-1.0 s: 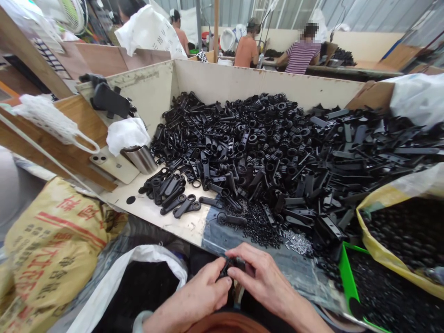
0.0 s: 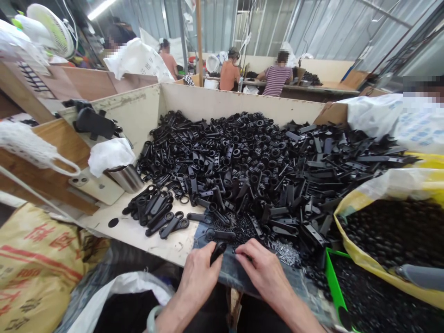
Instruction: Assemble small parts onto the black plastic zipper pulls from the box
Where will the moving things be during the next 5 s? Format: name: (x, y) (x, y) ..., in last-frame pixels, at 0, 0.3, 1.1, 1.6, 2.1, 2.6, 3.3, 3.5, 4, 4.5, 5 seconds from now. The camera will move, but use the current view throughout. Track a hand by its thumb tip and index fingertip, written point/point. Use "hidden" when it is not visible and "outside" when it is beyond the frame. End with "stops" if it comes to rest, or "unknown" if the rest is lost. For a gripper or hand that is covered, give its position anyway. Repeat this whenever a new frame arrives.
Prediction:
black plastic zipper pull: (218, 252) (222, 244) (208, 259) (198, 250) (202, 263) (211, 260) (208, 262) (210, 263) (210, 262) (212, 264) (220, 267)
thin metal pin tool: (236, 253) hidden hidden hidden hidden (254, 250) (249, 251) (249, 252) (250, 252) (251, 253) (262, 268)
left hand: (217, 253)/(219, 260) (219, 246)/(222, 249) (217, 256)/(217, 262) (210, 245)/(209, 253) (216, 257)/(214, 269) (226, 254)/(226, 265) (224, 258)/(224, 268) (226, 259)/(224, 268) (227, 256)/(225, 266) (228, 258)/(227, 269) (236, 261)/(232, 273)
right hand: (240, 251)/(236, 256) (234, 249)/(231, 253) (222, 250)/(222, 262) (222, 245)/(219, 248) (236, 252)/(232, 258) (234, 258)/(228, 259) (230, 257)/(225, 258) (230, 257)/(225, 259) (230, 256)/(227, 259) (229, 258)/(226, 263) (237, 271)/(234, 269)

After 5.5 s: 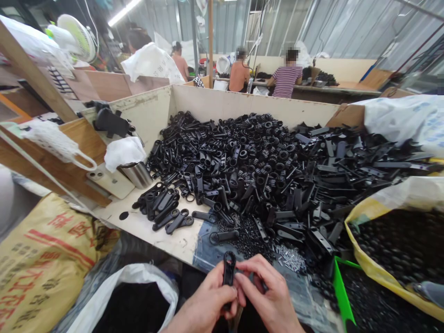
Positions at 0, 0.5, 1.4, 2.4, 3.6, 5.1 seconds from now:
black plastic zipper pull: (228, 273) (229, 271) (222, 268) (222, 266) (227, 259) (231, 272)
left hand: (240, 295)/(243, 271) (233, 284)/(237, 280) (226, 268)/(228, 268) (228, 269)/(228, 264) (235, 251)/(224, 236) (231, 283)/(232, 271)
right hand: (239, 273)/(235, 270) (233, 272)/(234, 280) (237, 279)/(226, 274) (235, 282)/(225, 275) (243, 276)/(233, 273) (229, 273)/(229, 270)

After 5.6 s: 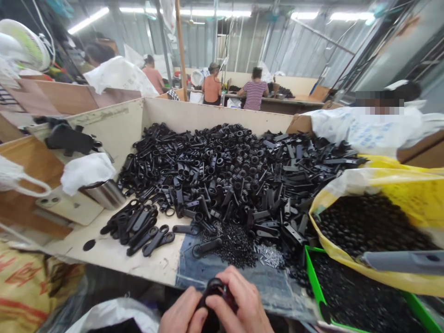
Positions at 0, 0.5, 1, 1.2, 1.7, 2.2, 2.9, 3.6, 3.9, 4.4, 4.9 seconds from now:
black plastic zipper pull: (212, 294) (188, 259) (136, 253) (138, 242) hidden hidden hidden hidden hidden hidden hidden
black plastic zipper pull: (185, 229) (185, 229) (178, 231) (176, 230) (202, 267) (202, 282) (211, 267) (213, 290) (223, 288) (219, 301) (231, 332)
thin metal pin tool: hidden hidden hidden hidden hidden (234, 221) (237, 253) (263, 264) hidden hidden hidden
small black plastic ring insert: hidden hidden hidden hidden hidden hidden (221, 268) (239, 272) (229, 276) (229, 286) (244, 303)
right hand: (212, 296)/(214, 298) (184, 262)/(190, 276) (187, 232)/(185, 234) (188, 230)/(182, 235) (201, 257)/(197, 263) (233, 224)/(231, 228) (224, 262)/(224, 270) (244, 266)/(236, 261) (234, 274)/(226, 271) (238, 282)/(231, 283) (250, 299)/(243, 304)

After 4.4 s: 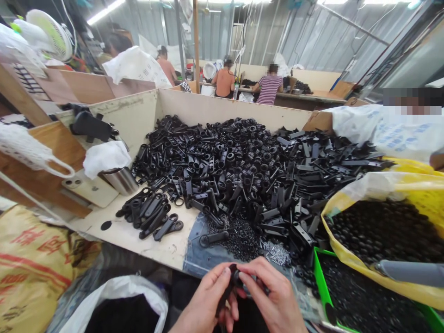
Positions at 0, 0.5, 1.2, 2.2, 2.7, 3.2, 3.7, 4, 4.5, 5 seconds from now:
black plastic zipper pull: (227, 289) (237, 316) outside outside (242, 303) (235, 293) (230, 290) (223, 295) (223, 307) (225, 298)
thin metal pin tool: hidden hidden hidden hidden (275, 286) (258, 271) hidden hidden hidden hidden
small black plastic ring insert: (237, 276) (250, 294) hidden hidden hidden hidden hidden hidden hidden hidden
left hand: (232, 266)/(238, 269) (241, 291)/(249, 286) outside outside/(257, 308) (234, 313)/(244, 286) (244, 311)/(245, 291) (243, 299)/(229, 275) (235, 308)/(224, 278) (230, 322)/(231, 299) (230, 307)/(226, 283)
right hand: (245, 273)/(238, 274) (257, 290)/(249, 295) outside outside/(268, 316) (255, 287)/(247, 269) (245, 275)/(233, 273) (238, 271)/(227, 274) (232, 279)/(222, 279) (224, 292)/(219, 292) (232, 289)/(227, 283)

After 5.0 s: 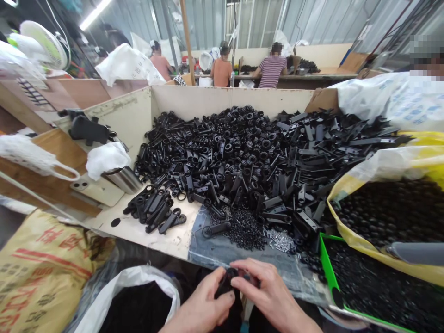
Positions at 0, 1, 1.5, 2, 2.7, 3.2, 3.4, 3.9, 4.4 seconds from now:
black plastic zipper pull: (226, 283) (204, 247) (201, 251) (214, 254) (217, 260) (222, 258) (228, 261) (232, 270) (233, 261)
thin metal pin tool: hidden (232, 250) (231, 244) (250, 248) (254, 254) (258, 256) hidden hidden hidden
left hand: (232, 292)/(229, 270) (214, 242)/(214, 248) (217, 242)/(215, 257) (228, 248)/(229, 259) (229, 250)/(232, 267) (237, 251)/(230, 264) (242, 255)/(232, 270) (243, 277)/(247, 266) (239, 263)/(240, 274)
right hand: (233, 275)/(229, 270) (232, 245)/(233, 253) (231, 240)/(230, 247) (233, 252)/(229, 255) (236, 255)/(232, 258) (240, 258)/(236, 260) (245, 260)/(242, 261) (243, 261)/(239, 260) (243, 265)/(235, 266)

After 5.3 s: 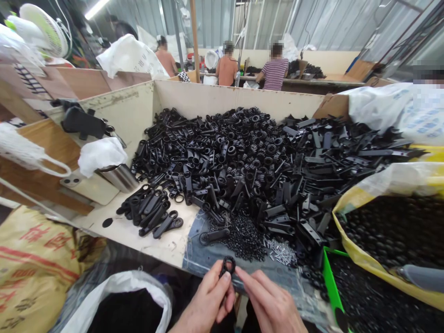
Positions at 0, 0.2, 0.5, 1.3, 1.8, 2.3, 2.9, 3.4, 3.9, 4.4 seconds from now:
black plastic zipper pull: (227, 273) (228, 273) (228, 273) (227, 267) (226, 267) (208, 255) (193, 261) (204, 260) (217, 267) (209, 273)
thin metal pin tool: hidden hidden hidden hidden hidden hidden (243, 189) (256, 188) (265, 192) (272, 208)
left hand: (233, 268)/(236, 275) (233, 270)/(237, 276) (233, 269)/(236, 274) (233, 264)/(236, 264) (232, 264)/(232, 262) (219, 255)/(216, 252) (201, 250)/(203, 248) (213, 248)/(218, 246) (215, 265)/(224, 247) (218, 273)/(219, 252)
right hand: (253, 289)/(234, 269) (251, 287)/(234, 274) (249, 286)/(233, 275) (247, 279)/(233, 270) (241, 281)/(234, 275) (251, 288)/(248, 279) (251, 191)/(245, 193) (259, 191)/(258, 194) (266, 195)/(263, 196) (281, 210)/(275, 212)

